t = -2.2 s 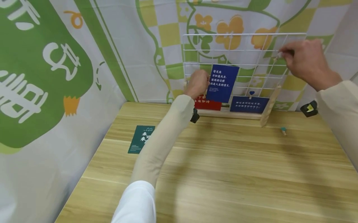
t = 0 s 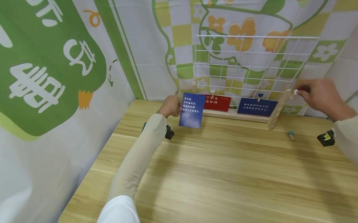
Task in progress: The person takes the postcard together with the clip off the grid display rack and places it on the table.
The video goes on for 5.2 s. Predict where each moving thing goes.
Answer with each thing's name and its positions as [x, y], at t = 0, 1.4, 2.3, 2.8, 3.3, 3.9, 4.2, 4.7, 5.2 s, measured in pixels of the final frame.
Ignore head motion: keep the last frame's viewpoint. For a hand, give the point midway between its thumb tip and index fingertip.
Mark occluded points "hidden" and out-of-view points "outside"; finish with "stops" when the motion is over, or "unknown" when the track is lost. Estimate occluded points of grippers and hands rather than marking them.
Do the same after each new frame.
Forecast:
blue portrait postcard: [192, 111] [180, 125] [176, 134] [176, 137] [175, 139] stops
white heart clip: [295, 93] [302, 120] [301, 132] [301, 135] [300, 135] stops
left hand: [175, 111] [164, 125] [161, 133] [160, 135] [159, 137] stops
right hand: [288, 91] [297, 118] [296, 129] [295, 132] unknown

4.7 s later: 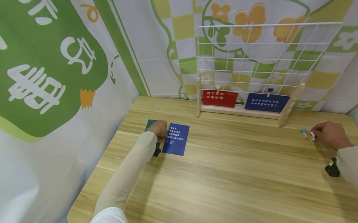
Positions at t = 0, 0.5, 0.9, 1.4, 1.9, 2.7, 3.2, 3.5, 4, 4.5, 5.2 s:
blue portrait postcard: [176, 139] [175, 139] [175, 139] [175, 140] [172, 149] stops
left hand: [161, 137] [161, 137] [161, 138] [160, 136] [156, 131] [168, 118] [179, 110] [185, 107] [194, 103] [199, 103] [200, 101]
right hand: [306, 131] [306, 130] [305, 130] [306, 129] [310, 123] [295, 106] [272, 100] [254, 98] [237, 95] [223, 95] [213, 93]

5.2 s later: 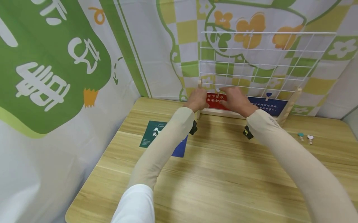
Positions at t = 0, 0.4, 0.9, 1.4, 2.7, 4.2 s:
left hand: [201, 104] [201, 103] [202, 100] [202, 96] [202, 93] [202, 92]

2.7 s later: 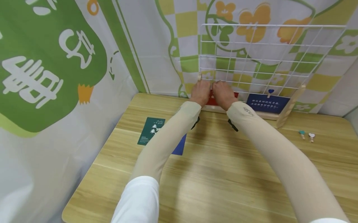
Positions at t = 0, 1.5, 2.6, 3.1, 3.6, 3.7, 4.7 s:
red postcard: [213, 100] [212, 100] [216, 105] [217, 111] [217, 117] [216, 118] [212, 127]
white heart clip: hidden hidden [221, 89] [231, 96] [242, 98] [244, 100] [266, 114]
left hand: [202, 89] [202, 88] [201, 92] [197, 98] [196, 103] [195, 105] [192, 114]
right hand: [212, 91] [211, 90] [217, 88] [228, 93] [238, 97] [241, 98] [257, 111]

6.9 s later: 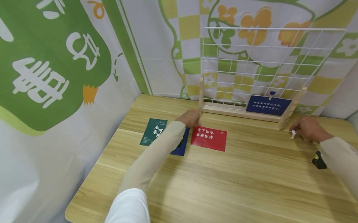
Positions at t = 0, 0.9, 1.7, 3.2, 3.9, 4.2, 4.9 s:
red postcard: [209, 138] [209, 136] [209, 136] [218, 138] stops
left hand: [191, 124] [191, 123] [191, 122] [207, 113] [223, 108] [228, 104] [238, 102]
right hand: [285, 131] [284, 130] [284, 131] [290, 116] [274, 100] [270, 97] [267, 98]

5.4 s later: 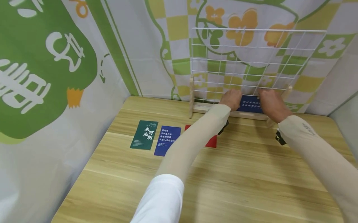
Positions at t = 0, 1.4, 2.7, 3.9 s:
blue heart clip: hidden [259, 96] [260, 93] [270, 94]
left hand: [232, 102] [233, 103] [232, 103] [219, 102]
right hand: [256, 96] [256, 94] [257, 93] [263, 93]

